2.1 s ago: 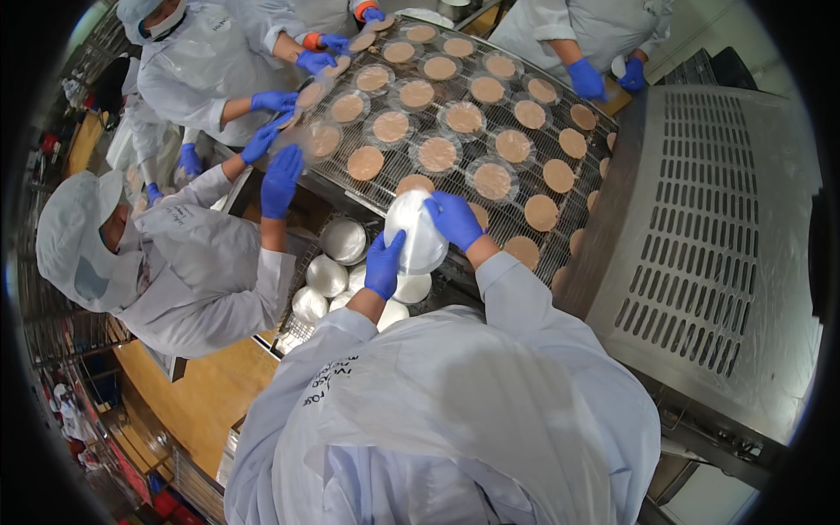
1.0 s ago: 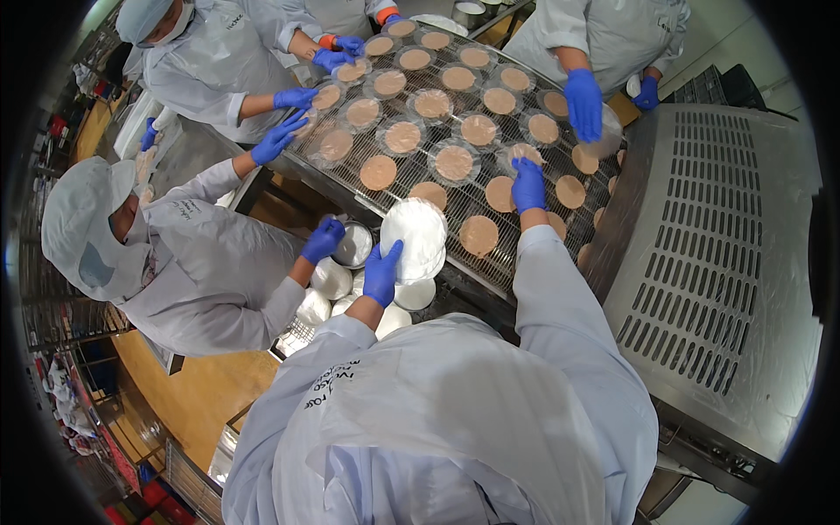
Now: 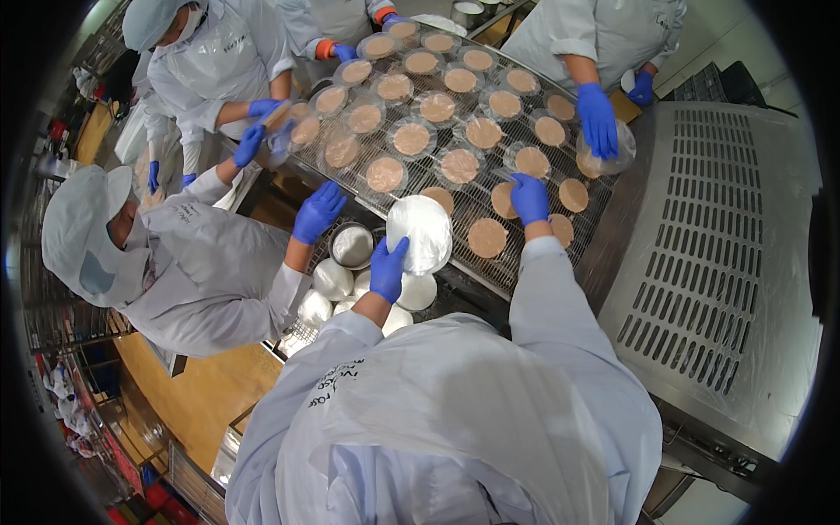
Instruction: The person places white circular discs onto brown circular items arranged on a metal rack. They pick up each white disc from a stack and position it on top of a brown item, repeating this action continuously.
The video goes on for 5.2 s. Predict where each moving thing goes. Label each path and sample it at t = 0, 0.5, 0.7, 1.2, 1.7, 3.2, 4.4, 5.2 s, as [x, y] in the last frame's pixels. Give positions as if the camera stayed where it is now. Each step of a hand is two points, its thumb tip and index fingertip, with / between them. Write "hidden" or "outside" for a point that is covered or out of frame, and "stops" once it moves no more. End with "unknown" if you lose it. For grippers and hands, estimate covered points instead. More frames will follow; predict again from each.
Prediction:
stack of white round plastic sheets: [419, 235] [429, 230] [428, 238] [424, 234] [383, 242] [389, 245] [413, 225] [414, 228]
translucent round plastic sheet: [505, 192] [494, 185] [489, 182] [489, 182] [489, 182] [489, 182] [489, 182] hidden
translucent round plastic sheet: hidden [480, 184] [560, 178] [433, 138] stops
translucent round plastic sheet: hidden hidden hidden hidden [431, 206] [396, 178] stops
translucent round plastic sheet: hidden hidden hidden hidden hidden [519, 165] [417, 108] [417, 108]
translucent round plastic sheet: hidden hidden hidden hidden hidden hidden [446, 167] [382, 114]
left hand: [407, 238]/[405, 230] [414, 234]/[413, 229] [413, 243]/[412, 237] [411, 236]/[409, 228] [371, 244]/[369, 240] [381, 248]/[379, 243] [400, 226]/[397, 222] [401, 222]/[399, 219]
right hand: [516, 188]/[513, 171] [493, 184]/[488, 175] [561, 166]/[561, 158] [447, 216]/[447, 210] [435, 220]/[433, 210] [515, 172]/[522, 159] [479, 172]/[479, 171] [435, 194]/[438, 186]

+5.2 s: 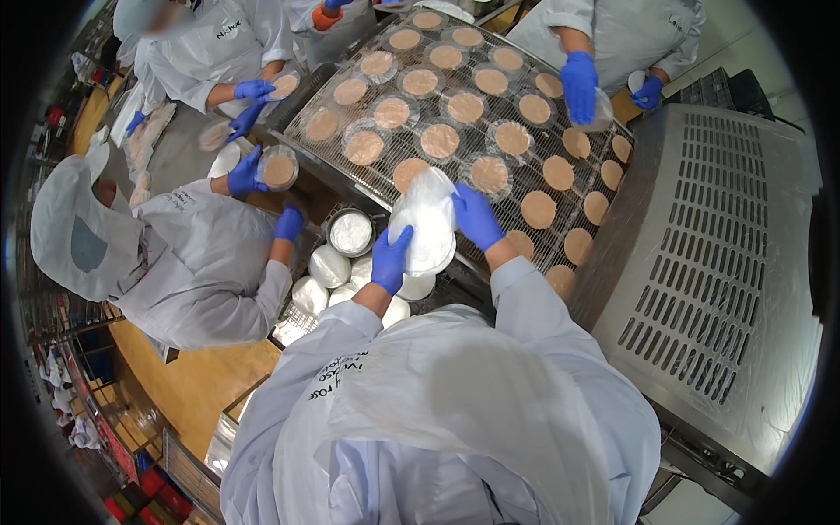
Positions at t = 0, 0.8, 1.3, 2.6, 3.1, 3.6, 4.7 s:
stack of white round plastic sheets: [423, 234] [418, 235] [428, 222] [407, 236] [411, 249] [405, 247] [424, 222]
translucent round plastic sheet: hidden hidden hidden [514, 129] [483, 122] stops
translucent round plastic sheet: hidden hidden hidden hidden hidden [461, 222] [366, 121]
left hand: [408, 228]/[405, 222] [405, 237]/[401, 232] [417, 225]/[412, 220] [394, 239]/[389, 235] [397, 245]/[392, 239] [392, 246]/[389, 238] [403, 230]/[405, 229]
right hand: [448, 196]/[450, 187] [531, 139]/[526, 137] [452, 202]/[452, 193] [496, 151]/[492, 134] [444, 208]/[440, 196] [465, 217]/[461, 202] [530, 169]/[529, 159]

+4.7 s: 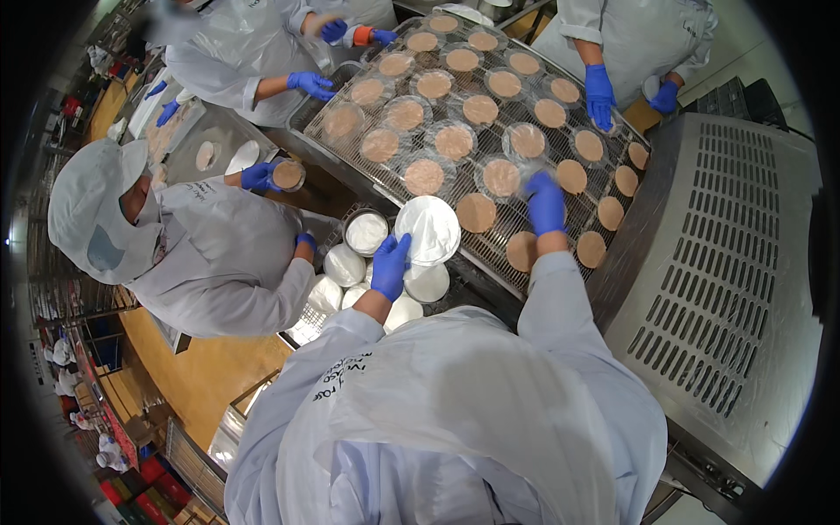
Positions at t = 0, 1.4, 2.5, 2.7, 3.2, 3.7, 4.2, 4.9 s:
stack of white round plastic sheets: [427, 231] [434, 237] [437, 237] [431, 238] [412, 239] [424, 241] [413, 242] [395, 241]
translucent round plastic sheet: hidden hidden [550, 186] [523, 170] stops
translucent round plastic sheet: hidden hidden hidden hidden [485, 191] [431, 196] stops
left hand: [407, 237]/[409, 237] [415, 244]/[415, 238] [419, 245]/[420, 237] [414, 245]/[415, 236] [396, 247]/[397, 241] [408, 252]/[408, 244] [405, 246]/[403, 238] [386, 249]/[380, 243]
right hand: [529, 182]/[529, 173] [560, 167]/[560, 159] [531, 200]/[531, 193] [553, 207]/[553, 198] [500, 193]/[495, 184] [443, 222]/[445, 209] [432, 222]/[433, 217] [448, 218]/[444, 204]

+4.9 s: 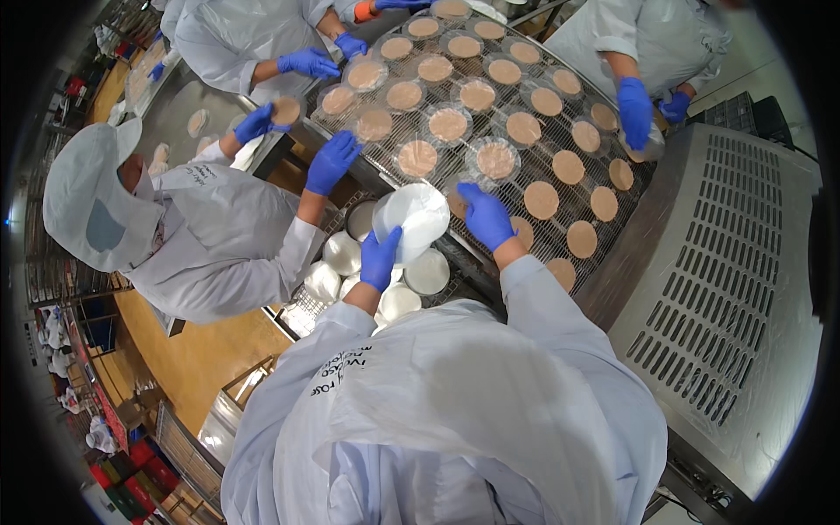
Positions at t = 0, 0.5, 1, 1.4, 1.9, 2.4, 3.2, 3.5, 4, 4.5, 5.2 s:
stack of white round plastic sheets: [411, 223] [420, 217] [415, 208] [429, 196] [430, 200] [428, 255] [439, 244] [464, 230] [443, 241] [414, 213] [424, 208]
translucent round plastic sheet: hidden hidden [500, 151] [456, 127] [456, 127] [456, 127] [456, 127] [456, 127] [456, 127] hidden hidden
translucent round plastic sheet: hidden hidden hidden [532, 97] [490, 97] [490, 97] [490, 97] [490, 97] [490, 97] hidden hidden
translucent round plastic sheet: hidden hidden hidden hidden hidden hidden hidden [584, 211] [478, 128] stops
translucent round plastic sheet: hidden hidden hidden hidden hidden hidden hidden hidden [589, 241] [523, 161] [523, 161]
translucent round plastic sheet: hidden hidden hidden hidden hidden hidden hidden hidden hidden [478, 181] [452, 157]
left hand: [400, 231]/[394, 225] [411, 221]/[403, 214] [403, 218]/[398, 213] [417, 205]/[406, 201] [416, 207]/[409, 201] [414, 267]/[408, 257] [432, 250]/[425, 241] [459, 237]/[449, 229] [438, 250]/[429, 243] [410, 218]/[401, 216] [419, 213]/[412, 210]
right hand: [469, 203]/[465, 188] [489, 168]/[485, 168] [498, 174]/[493, 163] [524, 112]/[524, 88] [461, 184]/[464, 174] [582, 190]/[581, 178] [600, 185]/[602, 175] [567, 211]/[564, 200] [572, 231]/[571, 223] [475, 201]/[467, 183] [486, 206]/[486, 194]

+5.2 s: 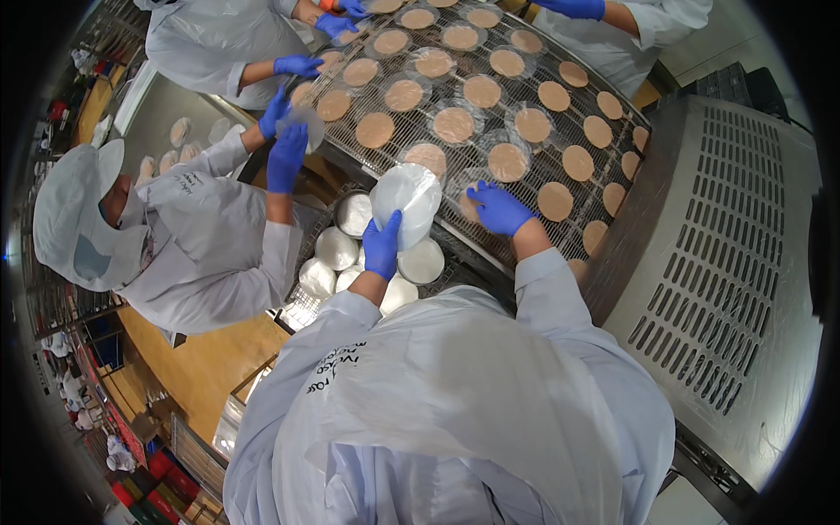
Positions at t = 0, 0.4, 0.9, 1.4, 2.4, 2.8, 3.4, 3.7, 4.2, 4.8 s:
stack of white round plastic sheets: [406, 206] [429, 206] [400, 219] [405, 213] [401, 219] [403, 208] [401, 223] [401, 217] [403, 218] [382, 226]
translucent round plastic sheet: [472, 197] [410, 180] [410, 180] [410, 180] [410, 180] [410, 180] hidden hidden hidden hidden
translucent round plastic sheet: hidden hidden hidden hidden [476, 160] [523, 104] [485, 76] stops
translucent round plastic sheet: hidden hidden hidden hidden hidden hidden hidden [510, 141] [456, 115] [456, 115]
translucent round plastic sheet: hidden hidden hidden hidden hidden hidden hidden hidden [544, 164] [377, 6]
left hand: [400, 213]/[394, 209] [420, 212]/[414, 206] [396, 226]/[391, 219] [398, 223]/[393, 217] [392, 227]/[387, 221] [394, 216]/[388, 210] [394, 224]/[392, 220] [396, 219]/[394, 216] [398, 221]/[396, 219] [376, 226]/[373, 225]
right hand: [474, 200]/[474, 185] [495, 168]/[487, 158] [505, 149]/[498, 143] [481, 171]/[479, 159] [496, 138]/[490, 140] [496, 128]/[496, 119] [563, 102]/[562, 93] [499, 156]/[496, 145] [530, 169]/[527, 164] [462, 147]/[457, 138]

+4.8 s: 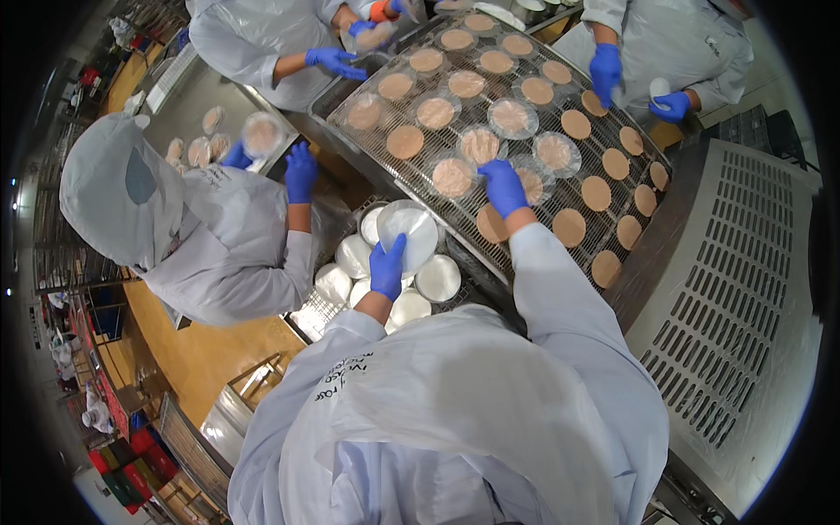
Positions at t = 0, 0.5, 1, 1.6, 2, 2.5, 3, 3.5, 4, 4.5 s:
stack of white round plastic sheets: [407, 235] [387, 205] [405, 209] [416, 224] [424, 221] [429, 218] [420, 220] [436, 220] [436, 222] [421, 245]
translucent round plastic sheet: hidden hidden hidden hidden [518, 181] [494, 166] stops
left hand: [402, 235]/[397, 233] [382, 202]/[378, 202] [399, 206]/[395, 207] [410, 223]/[407, 216] [411, 230]/[413, 228] [414, 227]/[416, 223] [404, 232]/[406, 231] [421, 230]/[421, 232] [418, 236]/[418, 236] [412, 247]/[412, 249]
right hand: [488, 169]/[484, 159] [494, 78]/[489, 63] [514, 112]/[510, 100] [459, 180]/[463, 169] [540, 159]/[538, 157] [465, 200]/[461, 194] [563, 154]/[563, 150] [461, 211]/[460, 203] [479, 198]/[479, 177] [535, 153]/[534, 150]

